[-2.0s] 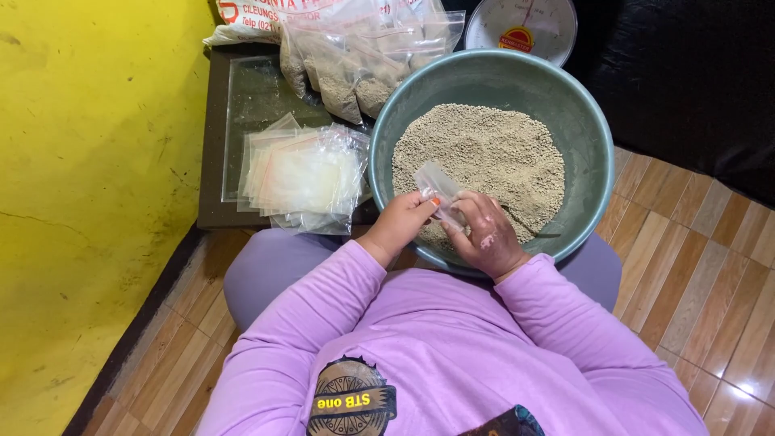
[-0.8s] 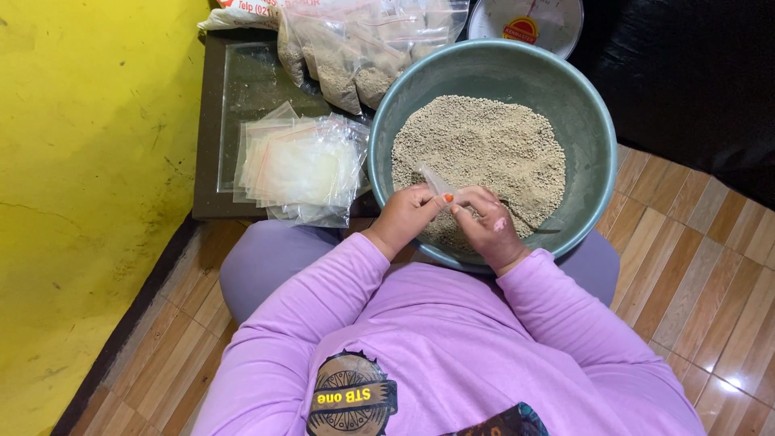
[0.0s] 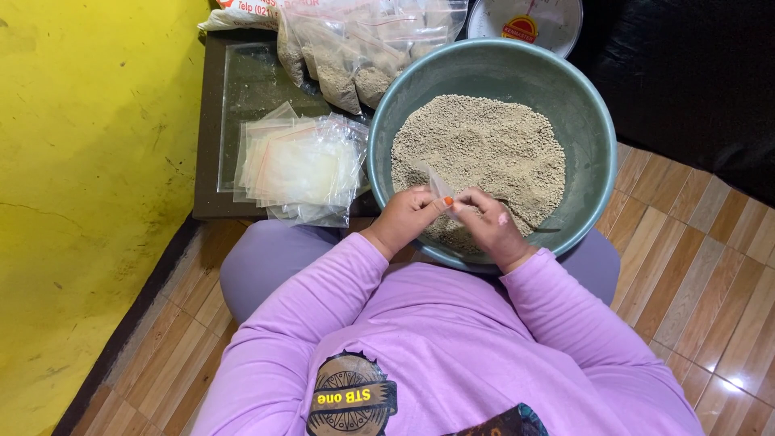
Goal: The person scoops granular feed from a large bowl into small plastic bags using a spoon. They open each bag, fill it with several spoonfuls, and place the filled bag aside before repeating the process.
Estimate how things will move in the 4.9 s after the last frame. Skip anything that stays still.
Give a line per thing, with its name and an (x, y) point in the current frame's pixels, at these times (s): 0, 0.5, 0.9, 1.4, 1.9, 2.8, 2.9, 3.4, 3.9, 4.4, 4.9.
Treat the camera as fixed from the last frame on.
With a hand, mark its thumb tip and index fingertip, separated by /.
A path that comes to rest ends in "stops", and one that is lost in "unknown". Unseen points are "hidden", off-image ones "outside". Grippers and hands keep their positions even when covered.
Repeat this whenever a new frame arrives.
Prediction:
small clear zip bag: (438, 188) (440, 185) (449, 190) (439, 187) (434, 184) (451, 197) (450, 202) (448, 195) (432, 185) stops
metal spoon: (522, 219) (522, 219) (522, 219) (522, 219) (522, 219) (518, 213) (517, 212) (515, 209) (517, 207) (490, 184) (525, 131)
left hand: (450, 198)/(433, 220) (451, 196)/(441, 216) (446, 201)/(436, 216) (445, 205)/(428, 217) (454, 209)/(434, 222) (439, 211)/(435, 213) (440, 208)/(438, 208) (438, 190)/(437, 190) (423, 189)/(418, 185) stops
right hand: (453, 209)/(448, 210) (443, 218)/(449, 205) (467, 201)/(465, 205) (449, 212)/(455, 177) (455, 211)/(450, 183) (475, 194)/(475, 194) (461, 197)/(466, 206) (515, 188)/(522, 192) (536, 209)/(536, 214) (486, 181)/(486, 178) (530, 123)/(532, 132)

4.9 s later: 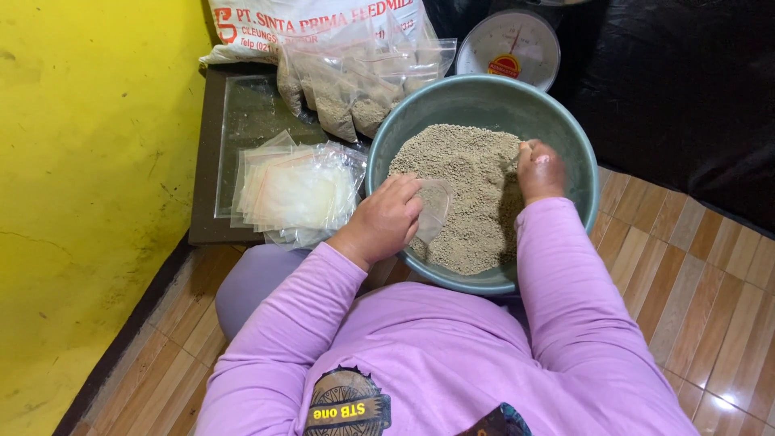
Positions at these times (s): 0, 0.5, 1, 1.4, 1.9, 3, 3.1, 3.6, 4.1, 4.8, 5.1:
metal spoon: (513, 159) (504, 163) (503, 152) (461, 175) (500, 149) (495, 154) (492, 160) (492, 149) (483, 133) (470, 160) (493, 144)
left hand: (419, 215)/(415, 208) (419, 215)/(414, 208) (420, 205)/(418, 198) (417, 208)/(415, 199) (426, 216)/(425, 209) (421, 206)/(418, 203) (420, 206)/(418, 203) (411, 209)/(409, 209) stops
right hand: (518, 152)/(519, 160) (533, 141)/(523, 150) (549, 121)/(539, 126) (465, 170)/(465, 169) (524, 147)/(517, 144) (548, 131)/(535, 133) (543, 133)/(530, 136) (545, 136)/(528, 134) (502, 129)/(496, 126) (504, 140)/(495, 144) (542, 124)/(530, 127)

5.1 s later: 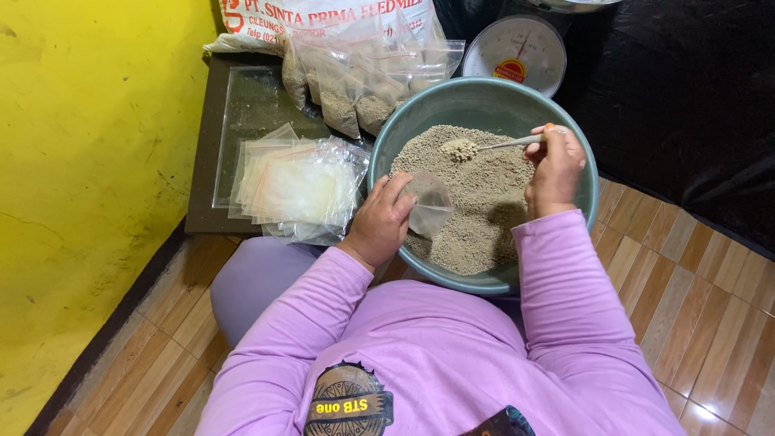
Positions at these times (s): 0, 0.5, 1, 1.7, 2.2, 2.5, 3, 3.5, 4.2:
metal spoon: (499, 145) (460, 178) (522, 222) (496, 201) (511, 169) (512, 158) (504, 160) (546, 214) (527, 197)
left hand: (411, 205)/(414, 199) (415, 206)/(412, 201) (419, 212)/(416, 208) stops
right hand: (549, 128)/(537, 130) (471, 175)/(467, 176) (517, 176)/(526, 180) (517, 171)/(516, 175) (551, 137)/(543, 146) (561, 121)/(549, 130) (555, 145)/(541, 142) (555, 165)/(562, 168) (536, 169)/(533, 179)

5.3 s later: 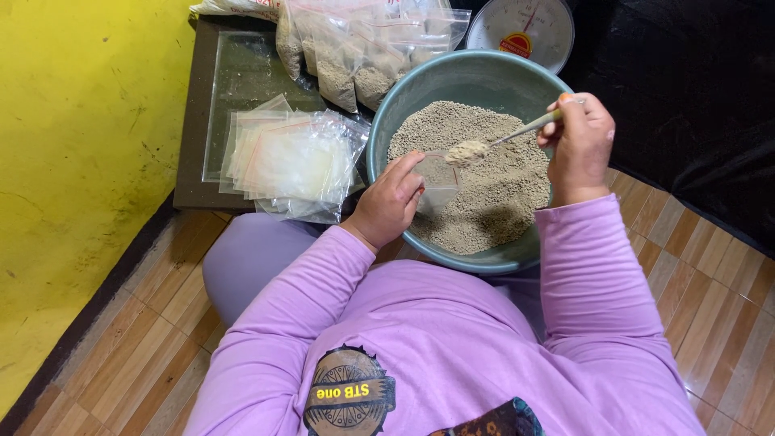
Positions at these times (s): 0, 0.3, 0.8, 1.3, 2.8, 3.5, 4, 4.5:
metal spoon: (511, 136) (461, 167) (526, 133) (497, 191) (454, 160) (523, 161) (483, 158) (507, 136)
right hand: (562, 95)/(551, 105) (470, 160)/(470, 162) (584, 107)/(566, 114) (520, 159)/(518, 167) (472, 157)/(471, 156) (557, 130)/(552, 139) (513, 144)/(506, 146) (562, 113)/(551, 114)

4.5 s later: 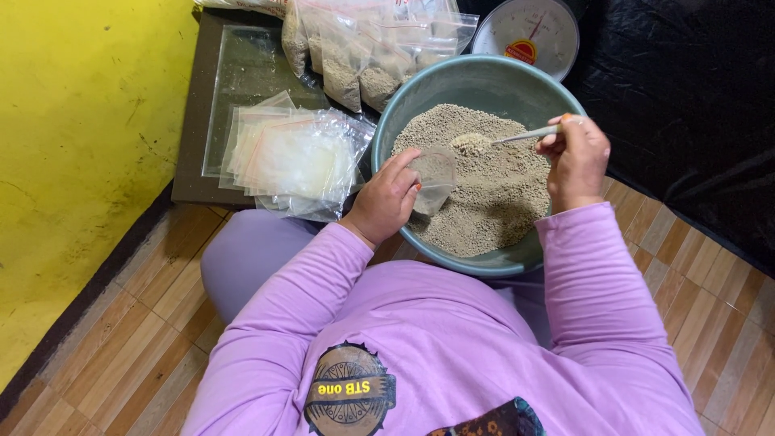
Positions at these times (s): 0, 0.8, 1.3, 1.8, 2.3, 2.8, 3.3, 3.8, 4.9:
small clear zip bag: (432, 180) (428, 180) (421, 188) stops
metal spoon: (511, 139) (440, 195) (434, 189) (434, 189) (428, 203) (428, 198) (515, 143) (497, 157) (472, 157)
left hand: (418, 184)/(418, 182) (414, 183)/(413, 184) (404, 195)/(404, 193) (398, 199)/(398, 195) (399, 200)/(398, 196) (393, 194)/(395, 189) (345, 194)/(347, 180) (267, 208)/(252, 188) (276, 205)/(263, 186)
right hand: (566, 118)/(555, 119) (442, 189)/(442, 185) (442, 195)/(437, 191) (437, 201)/(434, 202) (433, 201)/(437, 209) (437, 198)/(428, 194) (558, 134)/(544, 137) (525, 149)/(515, 158) (500, 149)/(491, 147)

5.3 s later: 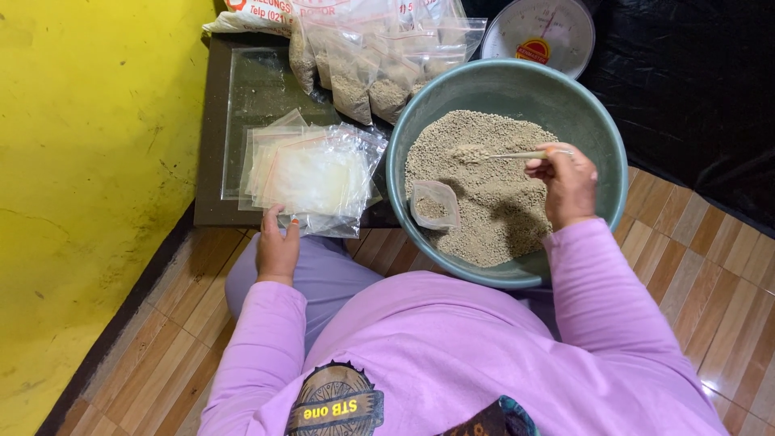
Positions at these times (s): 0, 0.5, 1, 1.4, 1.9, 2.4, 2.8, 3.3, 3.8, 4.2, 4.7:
metal spoon: (509, 155) (535, 179) (500, 199) (472, 204) (562, 147) (526, 163) (509, 163) (526, 166) (501, 202) (498, 201) (559, 180)
right hand: (549, 151)/(540, 146) (594, 178)/(579, 175) (548, 193)/(536, 189) (487, 224)/(483, 220) (595, 149)/(586, 144) (552, 158)/(546, 153) (547, 155)/(539, 153) (573, 168)/(568, 160) (555, 196)/(547, 193) (546, 187)/(532, 196) (598, 177)/(587, 176)

